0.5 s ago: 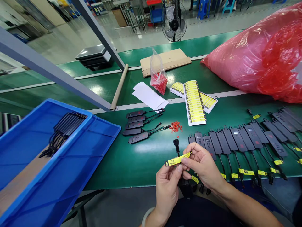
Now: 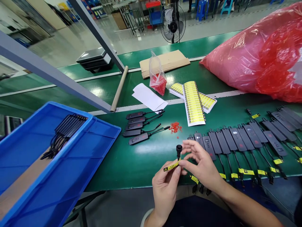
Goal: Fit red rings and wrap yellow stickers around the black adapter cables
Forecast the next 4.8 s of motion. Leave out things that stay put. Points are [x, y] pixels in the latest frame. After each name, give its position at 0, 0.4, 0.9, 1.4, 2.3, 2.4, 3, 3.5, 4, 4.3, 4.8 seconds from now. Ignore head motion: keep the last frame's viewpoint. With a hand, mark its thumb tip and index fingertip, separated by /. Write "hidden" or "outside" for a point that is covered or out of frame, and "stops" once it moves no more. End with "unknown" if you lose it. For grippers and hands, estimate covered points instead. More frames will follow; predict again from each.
black adapter with cable: [179, 183] [175, 180] [177, 175] [179, 172] [178, 172] [177, 172] [178, 172] [190, 171] [177, 149] [183, 149] [183, 150]
yellow sticker: [173, 166] [175, 169] [179, 168] [180, 165] [180, 164] [180, 164] [180, 164] [179, 167] [180, 181] [181, 188] [181, 186]
left hand: [180, 169]/[182, 163] [182, 172]/[185, 172] [169, 169]/[171, 173] [169, 164]/[171, 167] [170, 162]/[172, 166] [170, 162]/[172, 166] [170, 162]/[172, 166] [182, 169]/[179, 162] [134, 154]/[137, 160] [166, 144]/[166, 144] [200, 127]/[199, 111]
right hand: [178, 161]/[183, 147] [181, 166]/[184, 169] [184, 167]/[188, 169] [185, 165]/[187, 167] [185, 165]/[189, 168] [186, 165]/[188, 168] [186, 165]/[188, 168] [187, 169]/[189, 164] [180, 168]/[176, 176] [186, 166]/[184, 168] [206, 120]/[204, 113]

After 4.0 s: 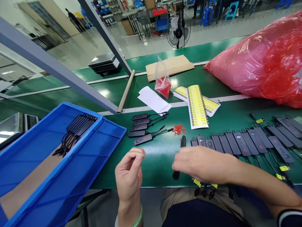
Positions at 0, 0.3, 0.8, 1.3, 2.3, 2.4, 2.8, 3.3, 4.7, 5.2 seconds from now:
black adapter with cable: [143, 139] [143, 139] [143, 139] [141, 140] [184, 178] [186, 182] [185, 193] [186, 193] [182, 176] [179, 183]
yellow sticker: [183, 183] [183, 190] [183, 188] stops
yellow sticker: hidden hidden hidden [212, 126] [203, 117] [209, 115] [216, 108] [179, 159] [179, 167] [180, 168]
left hand: [140, 153]/[143, 159] [170, 145]/[170, 146] [203, 130]/[202, 114] [161, 134]/[162, 131] [190, 170]/[195, 171] [194, 176]/[198, 177] [183, 163]/[184, 162] [183, 166]/[184, 162] [171, 172]/[171, 172] [170, 166]/[171, 170]
right hand: [184, 169]/[179, 177] [188, 168]/[187, 170] [209, 123]/[208, 117] [222, 128]/[222, 128] [195, 138]/[202, 124] [198, 135]/[206, 121] [213, 136]/[214, 122] [183, 165]/[193, 158] [186, 164]/[191, 167] [186, 169]/[188, 170]

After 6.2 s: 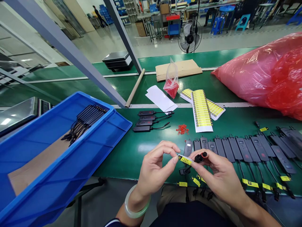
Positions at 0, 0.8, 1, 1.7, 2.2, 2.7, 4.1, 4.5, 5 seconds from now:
black adapter with cable: [185, 171] [185, 171] [185, 171] [184, 171] [183, 170] [186, 170] [166, 148] stops
black adapter with cable: [142, 129] [142, 129] [142, 129] [142, 129] [142, 129] [142, 129] [142, 129] [139, 127] [156, 150]
yellow sticker: [185, 160] [185, 161] [185, 161] [185, 162] [183, 159] [183, 159] [172, 184] stops
yellow sticker: hidden hidden hidden hidden hidden hidden [203, 125] [213, 116] [190, 116]
left hand: [177, 157]/[177, 161] [179, 157]/[178, 161] [177, 156]/[176, 160] [181, 159]/[181, 164] [176, 156]/[175, 158] [161, 153]/[162, 154] [216, 153]/[209, 136] [152, 129]/[156, 128] [155, 136]/[154, 134]
right hand: [191, 162]/[190, 163] [192, 162]/[190, 164] [192, 163]/[190, 165] [193, 162]/[192, 164] [192, 160]/[192, 159] [191, 156]/[193, 150] [210, 129]/[206, 125] [216, 126]/[217, 125] [189, 130]/[191, 124]

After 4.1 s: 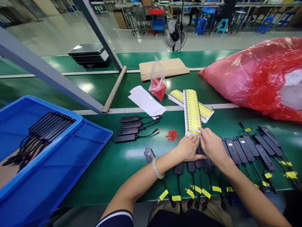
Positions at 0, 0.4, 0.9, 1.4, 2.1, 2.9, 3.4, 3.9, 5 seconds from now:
black adapter with cable: [125, 138] [120, 138] [142, 164] [140, 165] [163, 184] [178, 225] [181, 222] outside [188, 226]
yellow sticker: [194, 131] [205, 123] [181, 124] [173, 129] [181, 137] [188, 157] [191, 127] [175, 182] [175, 184]
left hand: [209, 159]/[201, 141] [138, 139]/[142, 137] [142, 147]/[141, 144] [144, 162]/[142, 154] [168, 175]/[161, 152] [174, 176]/[173, 171] [181, 189]/[184, 185] [176, 182]/[177, 180] [175, 184]/[173, 174]
right hand: [201, 135]/[197, 130] [209, 135]/[209, 133] [181, 141]/[182, 132] [171, 151]/[173, 139] [164, 173]/[175, 145] [194, 168]/[195, 163] [187, 157]/[189, 137] [187, 185]/[194, 186] [179, 191]/[192, 188]

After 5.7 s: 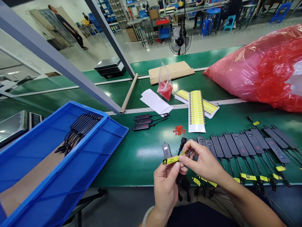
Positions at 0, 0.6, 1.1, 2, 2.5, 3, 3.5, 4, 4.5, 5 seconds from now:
black adapter with cable: [186, 151] [186, 151] [186, 151] [186, 151] [186, 151] [186, 151] [186, 151] [186, 151] [186, 151] [211, 148]
black adapter with cable: [167, 152] [167, 152] [167, 152] [167, 152] [167, 152] [167, 152] [167, 152] [167, 152] [177, 155] [195, 155]
black adapter with cable: [184, 183] [179, 171] [183, 173] [183, 171] [183, 172] [183, 168] [164, 158] [152, 152] [168, 156] [187, 156]
yellow sticker: [173, 189] [173, 189] [173, 189] [173, 189] [173, 189] [173, 189] [173, 189] [178, 186] [184, 185] [201, 182]
yellow sticker: [173, 160] [177, 162] [179, 162] [181, 160] [182, 161] [186, 158] [182, 172] [180, 182] [178, 190] [196, 190]
bunch of labelled black adapters: [239, 144] [239, 144] [239, 144] [239, 144] [239, 144] [239, 144] [239, 144] [239, 144] [249, 139] [253, 141]
left hand: [179, 163]/[179, 159] [177, 169]/[175, 164] [169, 162]/[170, 165] [172, 156]/[173, 162] [174, 156]/[174, 162] [178, 154]/[175, 155] [126, 159]/[132, 166] [137, 162]/[138, 159] [176, 166]/[170, 151] [195, 169]/[191, 154]
right hand: [178, 157]/[185, 156] [183, 158]/[186, 158] [184, 160]/[186, 160] [187, 160]/[189, 164] [189, 162]/[191, 167] [192, 161]/[193, 159] unknown

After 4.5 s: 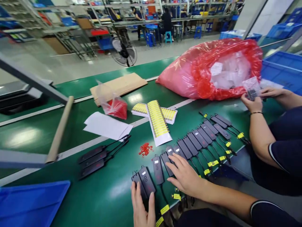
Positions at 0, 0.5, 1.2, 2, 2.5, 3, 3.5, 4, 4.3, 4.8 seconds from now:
black adapter with cable: [158, 170] [171, 162] [179, 155] [179, 155] hidden hidden hidden hidden hidden hidden
black adapter with cable: [147, 181] [166, 170] [176, 165] [176, 165] [176, 165] [176, 165] [176, 165] hidden hidden hidden
black adapter with cable: [139, 187] [159, 175] [169, 169] [169, 169] [169, 169] [169, 169] [169, 169] hidden hidden hidden
black adapter with cable: [93, 168] [93, 168] [93, 168] [89, 168] [133, 172] [154, 214] outside outside outside outside
yellow sticker: [165, 209] [180, 194] [185, 200] stops
yellow sticker: [159, 221] [177, 207] stops
yellow sticker: hidden hidden hidden [162, 137] [145, 134] [149, 134] [138, 160] [137, 201] [131, 149] [142, 148]
bunch of labelled black adapters: [196, 141] [204, 136] stops
left hand: [151, 193]/[138, 180] [171, 184]/[163, 170] [161, 148]/[156, 136] [116, 153]/[119, 148] [118, 164]/[124, 163] [152, 189]/[158, 195] [139, 195]/[141, 189] [139, 203]/[141, 193] [143, 205]/[144, 192] [146, 202]/[146, 193]
right hand: [170, 179]/[166, 165] [187, 160]/[184, 149] [170, 129]/[169, 126] [169, 136]/[169, 136] [146, 156]/[149, 139] [143, 162]/[151, 140] [149, 169]/[148, 163] [137, 203]/[145, 190] [138, 191]/[140, 156] [141, 172]/[147, 146]

